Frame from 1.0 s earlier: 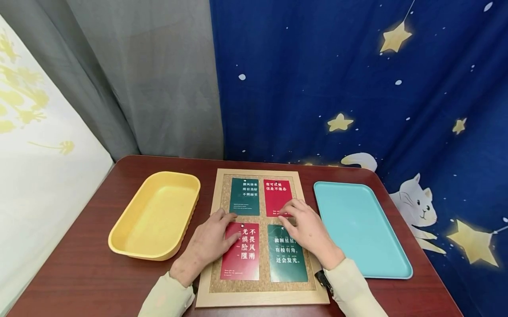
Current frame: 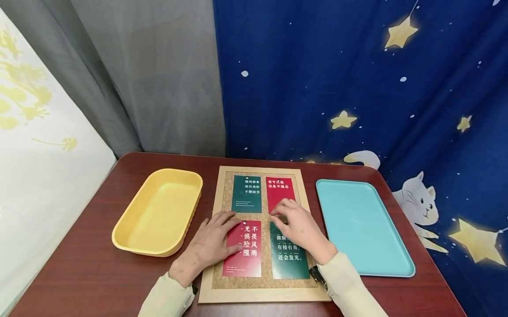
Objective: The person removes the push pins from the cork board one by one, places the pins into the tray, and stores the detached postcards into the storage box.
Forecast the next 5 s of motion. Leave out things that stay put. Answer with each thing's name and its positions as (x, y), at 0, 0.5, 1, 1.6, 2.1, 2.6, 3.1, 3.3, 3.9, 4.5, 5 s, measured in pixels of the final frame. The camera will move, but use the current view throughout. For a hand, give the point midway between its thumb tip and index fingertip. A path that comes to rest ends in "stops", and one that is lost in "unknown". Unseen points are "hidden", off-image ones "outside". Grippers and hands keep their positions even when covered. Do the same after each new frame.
right hand: (266, 218) (260, 220) (255, 219) (246, 223) (242, 224) stops

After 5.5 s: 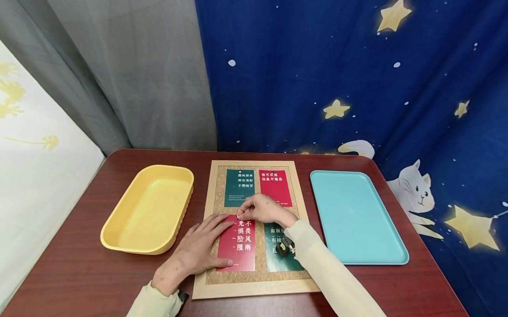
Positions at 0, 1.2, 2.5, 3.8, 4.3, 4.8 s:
small push pin: (238, 217) (238, 217) (246, 206) (271, 195) (279, 192) (287, 192)
right hand: (233, 218) (234, 220) (243, 207) (267, 195) (276, 192) (284, 192)

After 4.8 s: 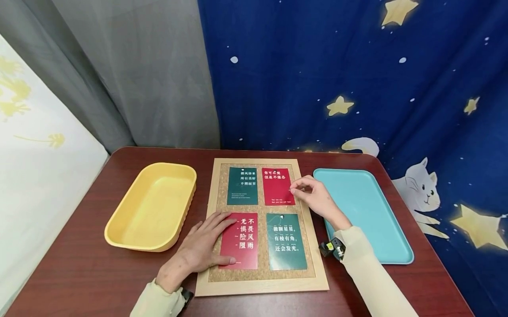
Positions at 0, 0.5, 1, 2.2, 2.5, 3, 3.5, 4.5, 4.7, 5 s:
small push pin: (290, 190) (297, 190) (306, 190) (322, 195) (325, 196) (327, 199) (327, 199) hidden hidden hidden
right hand: (286, 190) (293, 188) (303, 188) (319, 194) (322, 194) (325, 195) (325, 194) (305, 192) (303, 193) (301, 194)

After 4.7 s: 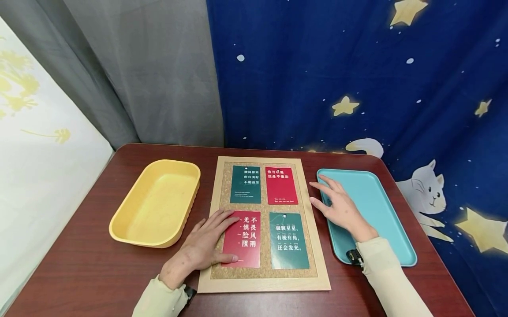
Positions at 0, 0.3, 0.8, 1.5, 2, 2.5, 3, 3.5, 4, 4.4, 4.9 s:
right hand: (307, 193) (304, 193) (300, 197) (296, 200) (294, 202) unknown

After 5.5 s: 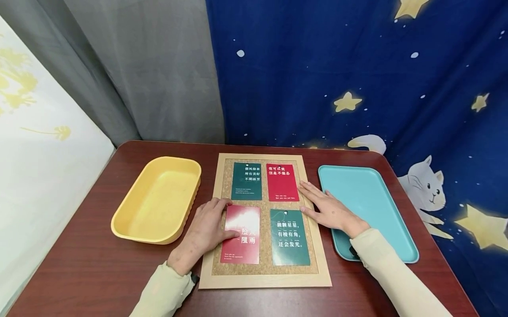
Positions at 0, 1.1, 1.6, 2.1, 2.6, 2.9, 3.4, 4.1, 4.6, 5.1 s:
red postcard with large vertical white characters: (241, 234) (241, 226) (238, 220) (235, 217) (230, 210) (223, 208) (210, 205) (196, 202) (184, 200) (171, 198)
left hand: (231, 219) (232, 209) (228, 203) (225, 200) (218, 192) (210, 190) (195, 185) (180, 181) (167, 180) (152, 178)

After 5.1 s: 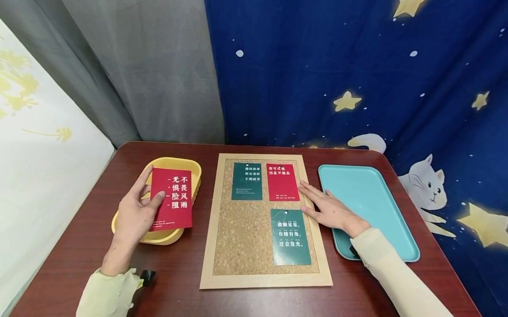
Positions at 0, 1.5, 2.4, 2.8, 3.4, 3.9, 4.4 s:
left hand: (153, 179) (152, 185) (152, 192) (153, 194) (153, 194) (153, 189) (154, 182)

